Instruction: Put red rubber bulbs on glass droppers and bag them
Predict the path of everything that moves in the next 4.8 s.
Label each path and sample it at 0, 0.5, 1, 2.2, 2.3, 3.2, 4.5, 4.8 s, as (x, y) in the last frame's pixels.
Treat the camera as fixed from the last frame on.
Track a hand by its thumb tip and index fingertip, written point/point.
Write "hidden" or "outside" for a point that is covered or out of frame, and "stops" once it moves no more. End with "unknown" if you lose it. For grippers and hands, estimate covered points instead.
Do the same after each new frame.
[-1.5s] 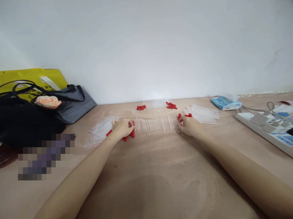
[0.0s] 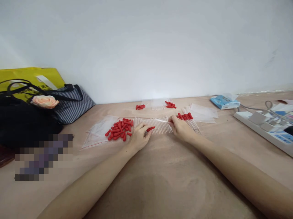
red rubber bulb: (151, 129) (148, 127) (147, 127) (154, 130) (154, 130) (155, 136) stops
clear glass dropper tube: (165, 121) (161, 125) (161, 126) (165, 130) (165, 130) (165, 136) stops
left hand: (152, 130)/(154, 128) (150, 129)/(151, 127) (149, 129)/(150, 126) (153, 132)/(158, 130) (153, 132)/(157, 131) (155, 136)/(159, 136) (156, 136)/(159, 134) (157, 137)/(157, 136)
right hand: (171, 124)/(168, 124) (173, 130)/(163, 125) (172, 130)/(163, 126) (168, 131)/(164, 130) (167, 132)/(164, 131) (168, 136)/(163, 136) (164, 137)/(162, 134) (165, 136)/(163, 135)

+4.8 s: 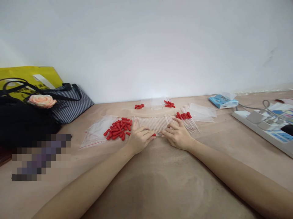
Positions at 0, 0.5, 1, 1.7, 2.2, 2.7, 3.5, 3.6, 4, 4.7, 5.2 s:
red rubber bulb: (153, 135) (155, 136) (152, 136) (182, 113) hidden hidden hidden hidden hidden hidden hidden
clear glass dropper tube: (163, 135) (164, 136) (163, 135) (188, 121) hidden hidden hidden hidden hidden hidden hidden
red rubber bulb: hidden hidden hidden hidden hidden (128, 127) (150, 128) (151, 130) (152, 128) (151, 128) (152, 132)
clear glass dropper tube: hidden hidden hidden hidden hidden hidden (168, 121) (167, 122) (163, 128) (162, 130) (162, 132)
left hand: (155, 136)/(155, 135) (157, 137)/(157, 138) (156, 136)/(154, 136) (151, 133)/(151, 129) (147, 128)/(143, 124) (133, 134)/(132, 133) (151, 130)/(153, 128) (152, 132)/(154, 131) (152, 130)/(154, 126) (153, 129)/(153, 129) (154, 132)/(153, 133)
right hand: (163, 135)/(162, 134) (162, 136)/(164, 138) (162, 136)/(162, 135) (184, 118)/(186, 117) (178, 121)/(181, 121) (178, 122)/(178, 120) (172, 124)/(166, 120) (173, 126)/(165, 123) (167, 129)/(163, 128) (164, 133)/(159, 130) (167, 133)/(159, 131)

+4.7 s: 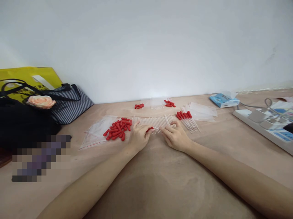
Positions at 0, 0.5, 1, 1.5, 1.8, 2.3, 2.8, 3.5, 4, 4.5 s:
red rubber bulb: (151, 128) (152, 132) (153, 136) (156, 137) (154, 133) (155, 135) (153, 134) (176, 110) (183, 113) (183, 112)
clear glass dropper tube: (162, 130) (162, 132) (163, 135) (164, 136) (164, 132) (165, 136) (164, 134) (181, 118) (188, 121) hidden
left hand: (153, 129)/(153, 129) (154, 132)/(153, 133) (156, 136)/(155, 137) (157, 138)/(156, 139) (157, 139)/(156, 133) (157, 136)/(157, 137) (157, 135)/(155, 135) (150, 129)/(146, 117) (147, 129)/(146, 120) unknown
right hand: (164, 133)/(159, 130) (167, 133)/(159, 131) (167, 135)/(162, 135) (163, 137)/(161, 138) (164, 135)/(162, 134) (162, 136)/(160, 136) (163, 135)/(160, 135) (178, 118)/(178, 113) (184, 117)/(188, 114) (173, 122)/(178, 126)

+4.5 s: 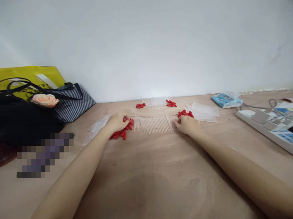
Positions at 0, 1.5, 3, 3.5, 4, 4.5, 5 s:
clear glass dropper tube: hidden (174, 116) (163, 133) (163, 135) (164, 135) (165, 136) (166, 137)
right hand: (174, 122)/(179, 126) (175, 120)/(172, 116) (168, 134)/(163, 135) (168, 136)/(162, 136) (168, 135)/(162, 135) (168, 136)/(163, 135) (163, 137)/(164, 139)

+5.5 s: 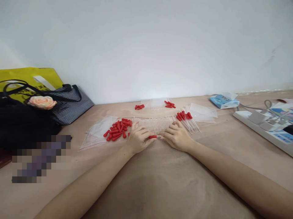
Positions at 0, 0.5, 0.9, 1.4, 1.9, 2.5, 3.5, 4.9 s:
red rubber bulb: (152, 137) (154, 139) (159, 122) (188, 114) hidden hidden hidden hidden
clear glass dropper tube: (163, 137) (164, 139) (169, 126) (193, 121) hidden hidden hidden hidden
red rubber bulb: hidden hidden hidden hidden hidden (127, 131) (126, 129) (152, 132)
clear glass dropper tube: hidden hidden hidden hidden hidden hidden (173, 117) (162, 132)
left hand: (155, 138)/(154, 137) (157, 140)/(156, 140) (153, 135)/(150, 128) (133, 141)/(129, 136) (129, 139)/(127, 136) (127, 136)/(127, 133) (124, 131)/(124, 133) (153, 133)/(154, 133)
right hand: (162, 138)/(162, 136) (162, 138)/(164, 140) (168, 127)/(170, 128) (187, 117)/(189, 113) (183, 120)/(186, 121) (177, 122)/(181, 125) (175, 119)/(177, 119) (170, 134)/(160, 131)

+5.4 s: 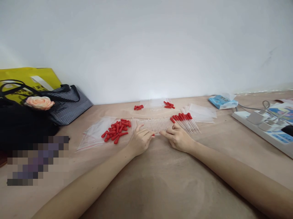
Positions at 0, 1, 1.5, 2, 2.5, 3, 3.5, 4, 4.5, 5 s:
red rubber bulb: (152, 135) (153, 135) (155, 137) (153, 130) (176, 117) hidden hidden hidden hidden hidden
clear glass dropper tube: (162, 135) (164, 134) (163, 137) (164, 131) (182, 124) hidden hidden hidden hidden hidden
red rubber bulb: hidden hidden hidden hidden hidden hidden (123, 128) (151, 131) stops
clear glass dropper tube: hidden hidden hidden hidden hidden hidden hidden (172, 121) (162, 130) (161, 133)
left hand: (153, 136)/(155, 137) (153, 138)/(154, 135) (156, 138)/(157, 138) (153, 134)/(151, 128) (133, 126)/(131, 127) unknown
right hand: (168, 136)/(160, 134) (165, 136)/(161, 134) (163, 138)/(158, 137) (167, 132)/(163, 130) (177, 121)/(179, 123) (172, 124)/(176, 126) (172, 123)/(175, 128) (172, 122)/(173, 124) (168, 131)/(169, 133) (165, 137)/(160, 132)

